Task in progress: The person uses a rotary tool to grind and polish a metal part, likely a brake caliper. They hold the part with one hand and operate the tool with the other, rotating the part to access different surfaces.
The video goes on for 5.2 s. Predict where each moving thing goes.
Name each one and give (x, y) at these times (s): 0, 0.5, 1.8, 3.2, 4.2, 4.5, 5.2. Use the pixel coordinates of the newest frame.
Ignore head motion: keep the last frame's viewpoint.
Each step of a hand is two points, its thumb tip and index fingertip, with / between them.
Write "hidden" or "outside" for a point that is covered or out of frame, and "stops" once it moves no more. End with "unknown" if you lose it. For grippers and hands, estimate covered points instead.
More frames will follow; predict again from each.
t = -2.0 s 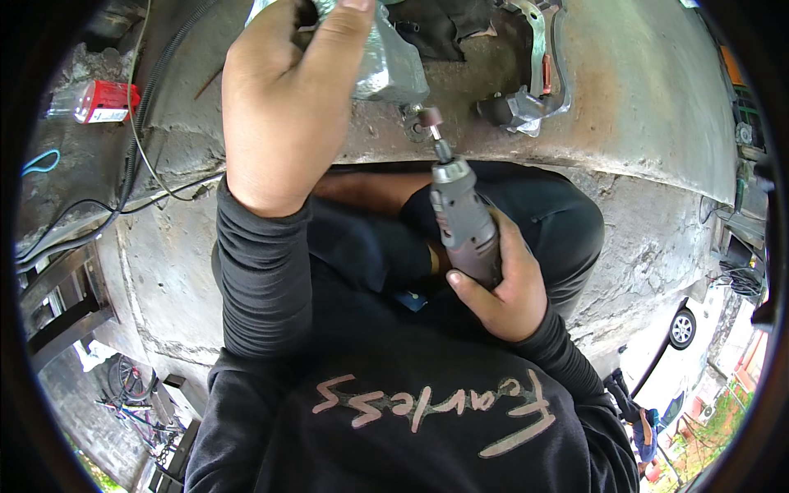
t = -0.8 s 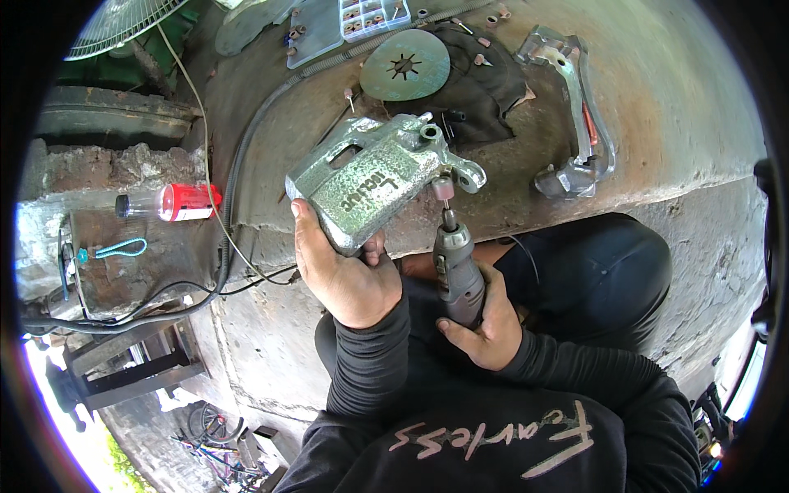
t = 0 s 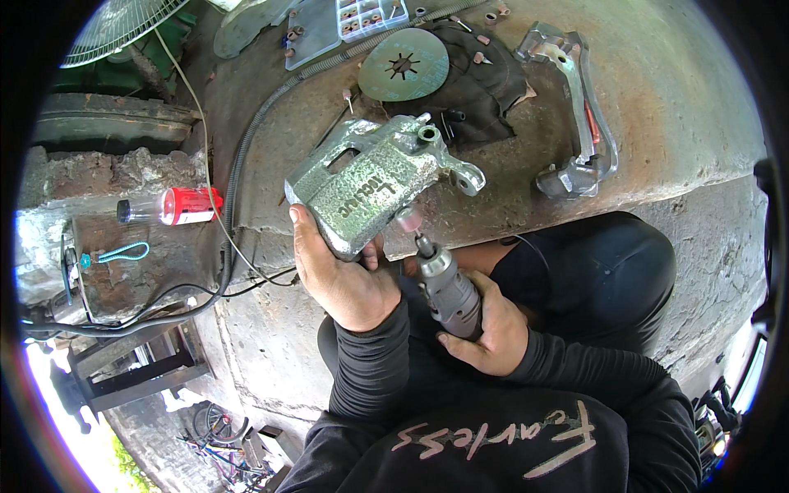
gray rotary tool with pink bit: (448, 286) (449, 281) (449, 270) (422, 303) (442, 291) (444, 296) (566, 246)
left hand: (286, 208)/(331, 203) (286, 206)/(330, 200) (286, 204)/(325, 197) (284, 203)/(319, 181) (284, 200)/(322, 184) (285, 203)/(324, 192) (313, 221)/(333, 204)
right hand: (443, 335)/(464, 266) (446, 326)/(468, 258) (444, 324)/(466, 251) (436, 342)/(449, 273) (439, 344)/(457, 275) (445, 344)/(461, 275) (538, 331)/(546, 240)

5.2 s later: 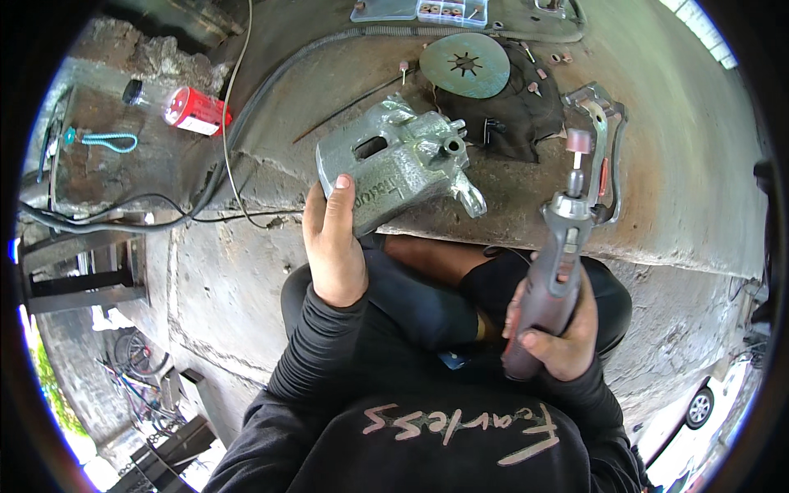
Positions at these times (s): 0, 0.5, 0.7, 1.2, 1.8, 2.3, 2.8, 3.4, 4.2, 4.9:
gray rotary tool with pink bit: (554, 274) (527, 282) (505, 284) (470, 265) (468, 268) (471, 269) (466, 269) (469, 271) (486, 280) (538, 255)
left hand: (333, 174)/(353, 165) (331, 131)/(350, 137) (339, 111)/(351, 123) (353, 107)/(354, 130) (356, 111)/(353, 132) (354, 111)/(352, 133) (355, 111)/(350, 136) (355, 112)/(351, 134) (346, 124)/(342, 143) (350, 137)/(348, 130)
right hand: (515, 339)/(534, 264) (507, 342)/(522, 275) (487, 344)/(505, 274) (461, 329)/(479, 251) (458, 330)/(476, 254) (460, 329)/(479, 254) (456, 326)/(475, 249) (457, 329)/(479, 257) (473, 340)/(491, 271) (511, 314)/(540, 237)

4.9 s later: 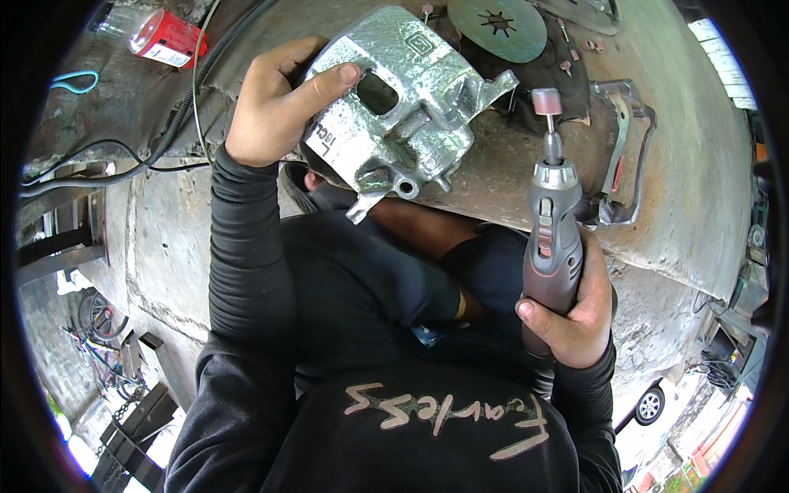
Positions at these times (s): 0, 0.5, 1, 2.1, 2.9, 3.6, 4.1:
silver metal brake caliper: (394, 105) (389, 107) (386, 109) (390, 130) (394, 130) (394, 130) (450, 119)
gray rotary tool with pink bit: (552, 244) (539, 249) (484, 274) (509, 268) (513, 265) (519, 263) (560, 257)
left hand: (357, 73)/(351, 66) (351, 81)/(350, 61) (349, 83)/(345, 66) (366, 172)/(338, 141) (373, 171)/(336, 145) (373, 159)/(345, 134) (470, 77)/(436, 54)
right hand: (517, 305)/(554, 224) (504, 312)/(535, 232) (466, 349)/(493, 259) (523, 322)/(548, 246) (525, 319)/(552, 245) (520, 316)/(557, 250) (582, 316)/(599, 239)

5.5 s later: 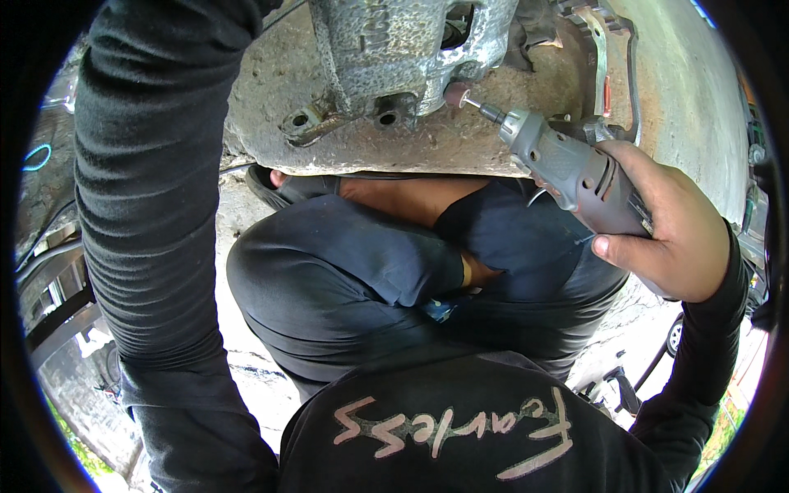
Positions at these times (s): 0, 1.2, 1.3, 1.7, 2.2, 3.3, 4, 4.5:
silver metal brake caliper: (401, 49) (404, 50) (403, 48) (402, 46) (361, 33) (297, 56) (288, 53) (297, 63)
gray rotary tool with pink bit: (573, 173) (555, 245) (552, 248) (558, 249) (577, 253) (524, 267) (526, 291) (514, 290)
left hand: outside (492, 2)/outside (513, 15)/outside outside outside (215, 47)/(238, 55) (212, 49)/(195, 74) outside
right hand: (610, 247)/(599, 149) (587, 283)/(534, 246) (585, 274)/(531, 248) (583, 300)/(542, 244) (602, 318)/(538, 229) (595, 233)/(489, 242) (572, 267)/(491, 269) (507, 328)/(482, 280)

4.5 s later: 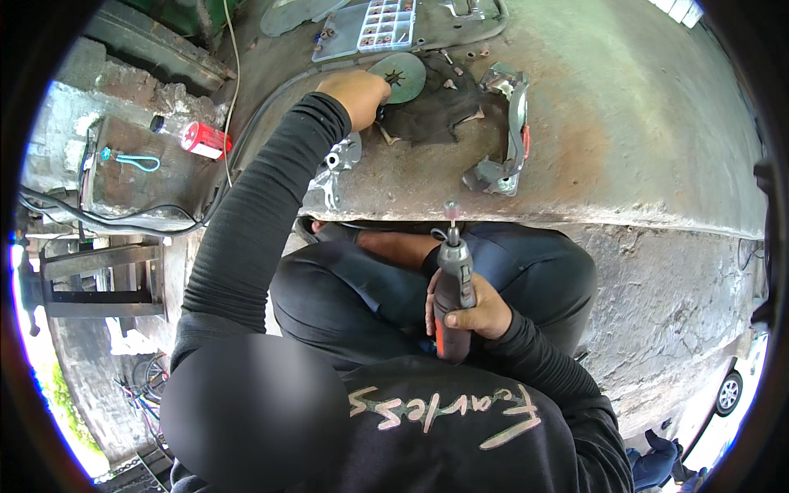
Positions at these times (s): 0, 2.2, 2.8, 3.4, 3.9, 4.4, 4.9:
gray rotary tool with pink bit: (454, 296) (464, 268) (447, 232) (414, 232) (431, 264) (414, 264) (417, 276)
left hand: (365, 107)/(375, 99) outside (268, 158)/(259, 151) (284, 150)/(278, 144) (304, 159)/(280, 140) (307, 161)/(282, 137) (308, 153)/(280, 138)
right hand: (443, 321)/(432, 290) (465, 289)/(452, 252) (429, 246)/(456, 191) (413, 223)/(412, 216) (427, 257)/(426, 253) (417, 248)/(411, 254) (416, 260)/(416, 264)

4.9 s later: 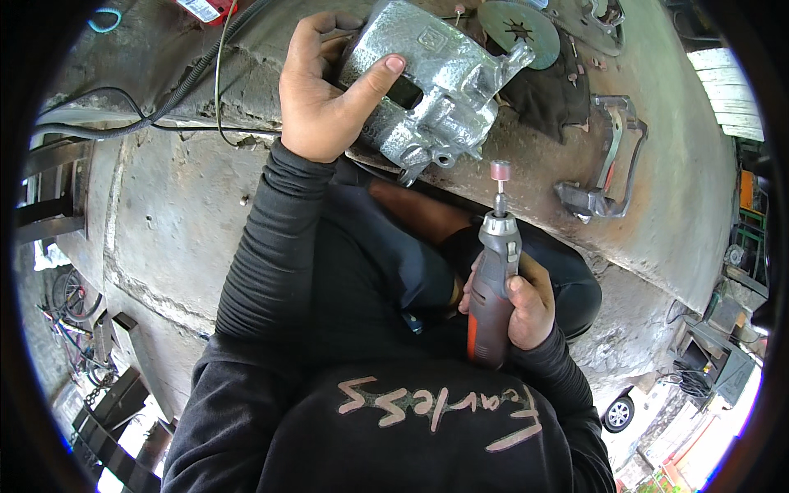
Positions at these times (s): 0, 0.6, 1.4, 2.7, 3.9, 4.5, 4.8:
silver metal brake caliper: (422, 89) (426, 87) (428, 89) (427, 88) (428, 87) (417, 109) (415, 111)
gray rotary tool with pink bit: (493, 286) (506, 242) (510, 213) (512, 215) (512, 225) (505, 242) (505, 242)
left hand: (391, 61)/(348, 20) (395, 61)/(352, 28) (401, 69)/(358, 28) (401, 68)/(357, 25) (403, 66)/(358, 26) (397, 106)/(326, 77) (395, 116)/(321, 90)
right hand: (518, 280)/(475, 261) (491, 281)/(513, 238) (506, 234)/(520, 199) (507, 234)/(522, 197) (497, 257)/(519, 222) (476, 277)/(515, 236) (474, 278)/(516, 234)

